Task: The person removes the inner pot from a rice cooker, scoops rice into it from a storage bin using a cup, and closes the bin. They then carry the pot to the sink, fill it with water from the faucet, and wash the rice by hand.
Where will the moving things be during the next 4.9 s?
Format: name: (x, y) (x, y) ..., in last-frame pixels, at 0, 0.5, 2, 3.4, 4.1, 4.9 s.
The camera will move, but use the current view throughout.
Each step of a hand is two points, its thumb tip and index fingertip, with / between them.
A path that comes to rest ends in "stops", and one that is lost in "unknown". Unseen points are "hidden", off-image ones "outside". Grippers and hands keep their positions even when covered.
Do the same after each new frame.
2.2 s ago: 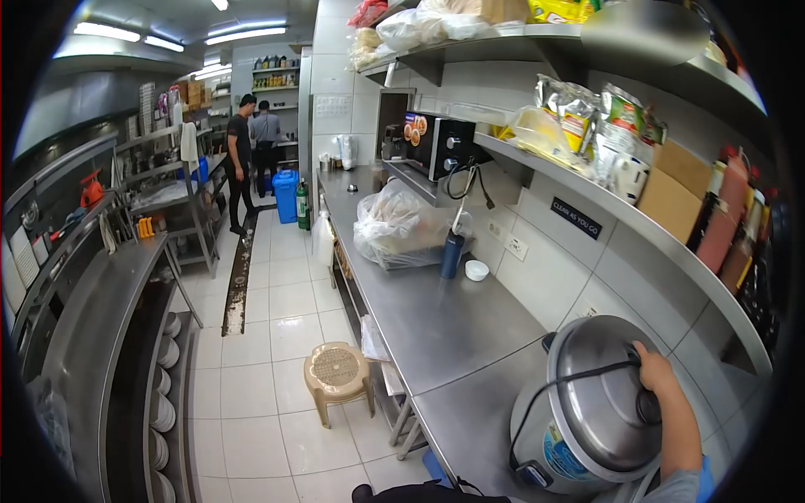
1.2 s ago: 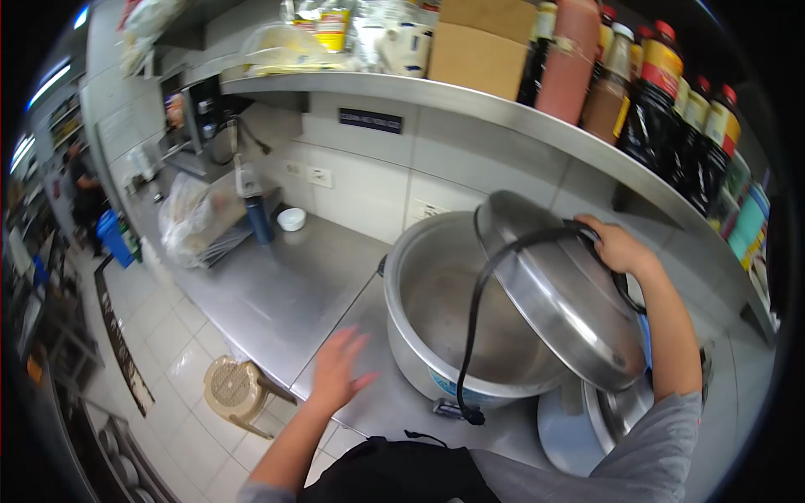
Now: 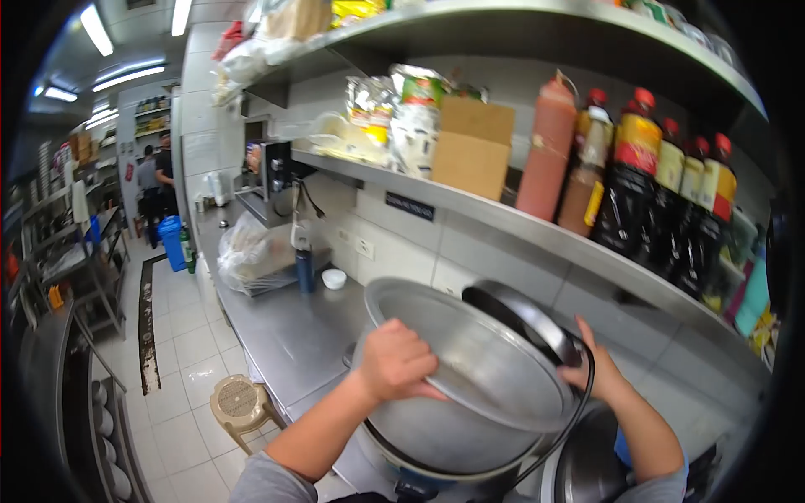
steel rice cooker lid: (526, 322) (564, 342) hidden hidden hidden hidden
black power cord: (582, 402) (588, 364) hidden hidden hidden hidden
metal inner pot: (463, 377) (460, 367) (83, 332) (111, 217) (131, 201) (142, 203)
left hand: (449, 394)/(420, 370) (427, 281)/(387, 259) (69, 336)/(61, 338) (101, 225)/(97, 225) (128, 198)/(128, 196) (129, 212)/(129, 215)
right hand: (561, 373)/(580, 315) (578, 334)/(586, 319) (235, 407)/(242, 407) (144, 233)/(145, 244) (147, 216)/(146, 220) (150, 209)/(154, 210)

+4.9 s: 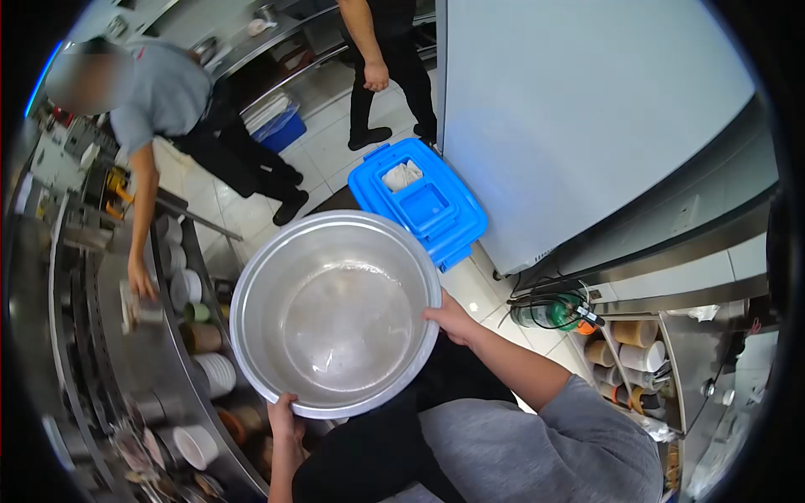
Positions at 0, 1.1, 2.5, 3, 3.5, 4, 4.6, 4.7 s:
metal inner pot: (336, 314) (290, 222) (283, 260) (256, 271) (237, 335) (249, 361) (267, 312) (271, 284)
blue plastic bin lid: (421, 197) (419, 218) (403, 188) (395, 178) (214, 233) (158, 327) (142, 300) (142, 300)
left hand: (293, 393)/(284, 376) (243, 254)/(240, 255) (257, 310)/(248, 313) (245, 329)/(236, 328) (248, 376)/(245, 376) (269, 406)/(267, 405) (248, 370)/(243, 362) (244, 347)/(240, 337)
right hand: (422, 312)/(420, 282) (479, 249)/(476, 251) (367, 149)/(371, 144) (375, 190)/(378, 174) (166, 220)/(162, 211) (130, 329)/(123, 327) (329, 287)/(335, 277) (339, 269)/(346, 258)

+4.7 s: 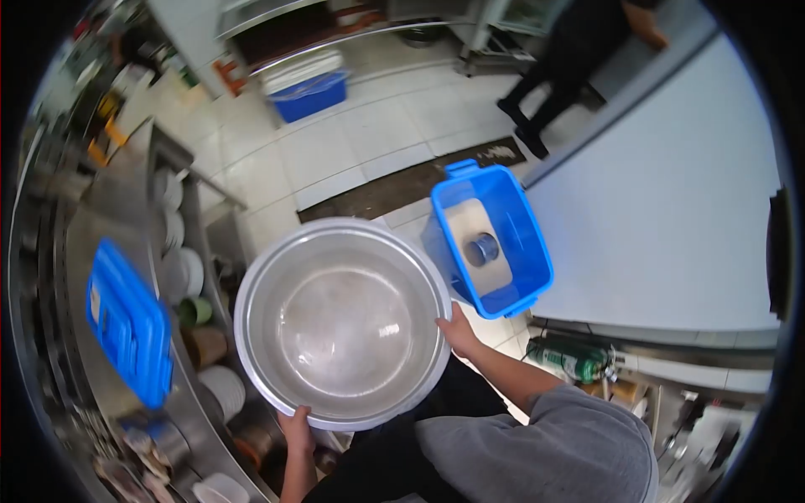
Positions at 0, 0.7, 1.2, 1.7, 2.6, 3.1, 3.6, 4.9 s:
metal inner pot: (343, 323) (413, 214) (415, 225) (431, 220) (426, 221) (430, 219) (417, 229) (419, 221)
metal cup: (482, 249) (482, 249) hidden hidden (543, 265) (545, 213) (517, 255) (552, 253)
left hand: (307, 406)/(292, 386) (366, 261)/(356, 250) (365, 258)/(348, 248) (379, 243)/(361, 230) (350, 237)/(344, 218) (356, 236)/(349, 214) (345, 245)/(338, 230) (346, 239)/(343, 226)
right hand: (437, 318)/(441, 304) (518, 230)/(515, 230) (496, 244)/(482, 250) (483, 241)/(481, 241) (550, 279)/(555, 262) (532, 240)/(541, 224) (515, 268)/(531, 253) (564, 260)/(568, 249)

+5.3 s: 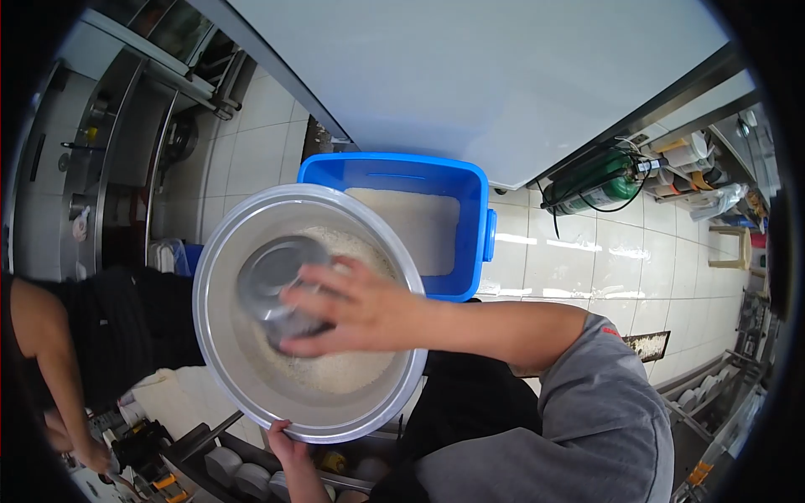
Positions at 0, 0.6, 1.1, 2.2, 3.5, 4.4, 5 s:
metal inner pot: (308, 314) (329, 318) (340, 297) (331, 302) (337, 303) (331, 277) (323, 275)
metal cup: (287, 289) (388, 208) hidden (415, 150) (400, 189) hidden hidden
left hand: (285, 418)/(279, 401) (294, 426)/(286, 415) (315, 417)/(302, 407) (324, 417)/(305, 404) (309, 411)/(294, 398) (276, 386)/(264, 370) (277, 386)/(264, 369)
right hand: (319, 316)/(289, 309) (390, 219)/(380, 200) (403, 229)/(391, 231) (425, 128)/(397, 114) (435, 203)/(435, 207) (414, 223)/(415, 210) (415, 227)/(408, 222)

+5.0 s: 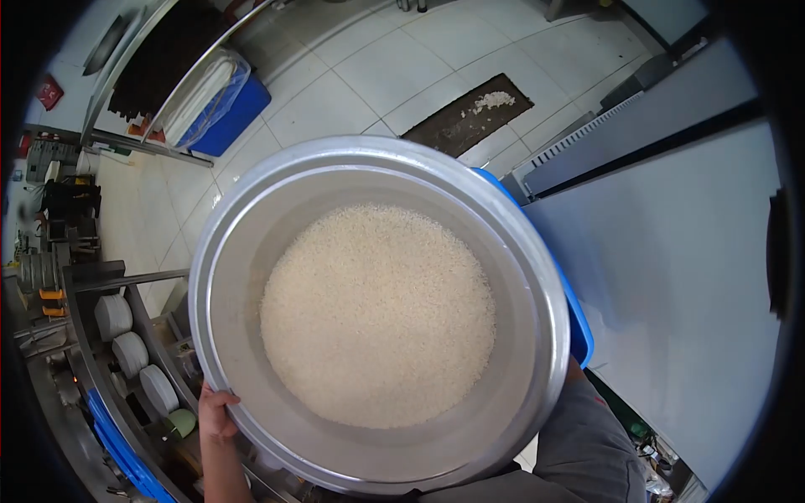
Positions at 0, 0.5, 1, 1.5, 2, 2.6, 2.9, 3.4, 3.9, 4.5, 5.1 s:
metal inner pot: (377, 314) (367, 314) (366, 308) (363, 310) (375, 317) (380, 316) (380, 319) (360, 311) (373, 311) (382, 326) (357, 374)
metal cup: hidden (551, 364) (611, 402) outside (561, 380) (562, 371) (562, 367) (562, 360) (630, 427) hidden hidden
left hand: (235, 398)/(229, 360) (238, 408)/(229, 370) (238, 406)/(227, 369) (241, 411)/(228, 374) (242, 414)/(229, 376) (244, 413)/(232, 373) (249, 419)/(238, 377) (249, 414)/(240, 375) (249, 412)/(237, 376) (265, 430)/(249, 388) (257, 440)/(240, 401)
right hand: (491, 333)/(486, 313) (551, 364)/(551, 328) (609, 417)/(628, 377) outside (534, 383)/(560, 363) (489, 326)/(487, 304) (506, 340)/(500, 311) (571, 364)/(578, 329) (630, 438)/(648, 397) unknown

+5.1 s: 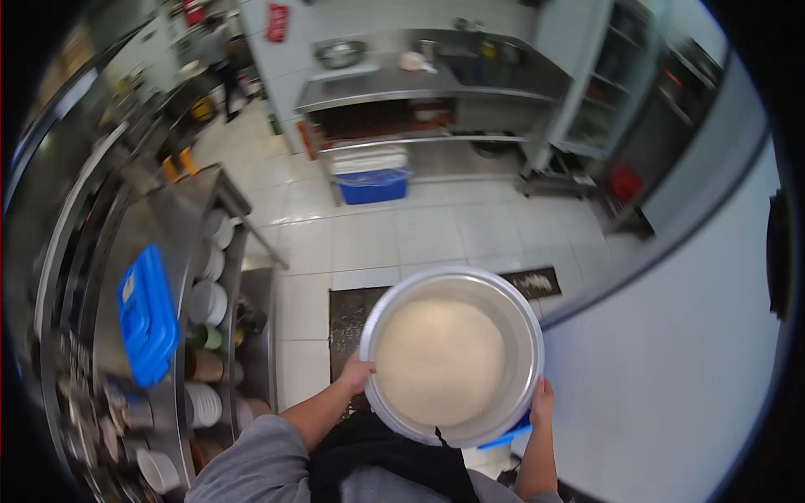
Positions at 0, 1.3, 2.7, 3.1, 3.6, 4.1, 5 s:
metal inner pot: (452, 356) (190, 201) (148, 241) stops
blue plastic bin lid: (147, 314) (147, 314) (203, 376) (287, 334) (484, 383) stops
left hand: (375, 367)/(377, 344) (134, 243)/(135, 237) (186, 412)/(175, 398) (249, 372)/(249, 350) (468, 359)/(476, 364) (472, 363)/(486, 361) (483, 315)/(477, 295)
right hand: (541, 376)/(539, 376) (231, 136)/(229, 136) (195, 289)/(208, 296) (364, 286)/(377, 283) (500, 449)/(504, 457) (500, 440)/(498, 450) (515, 434)/(513, 439)

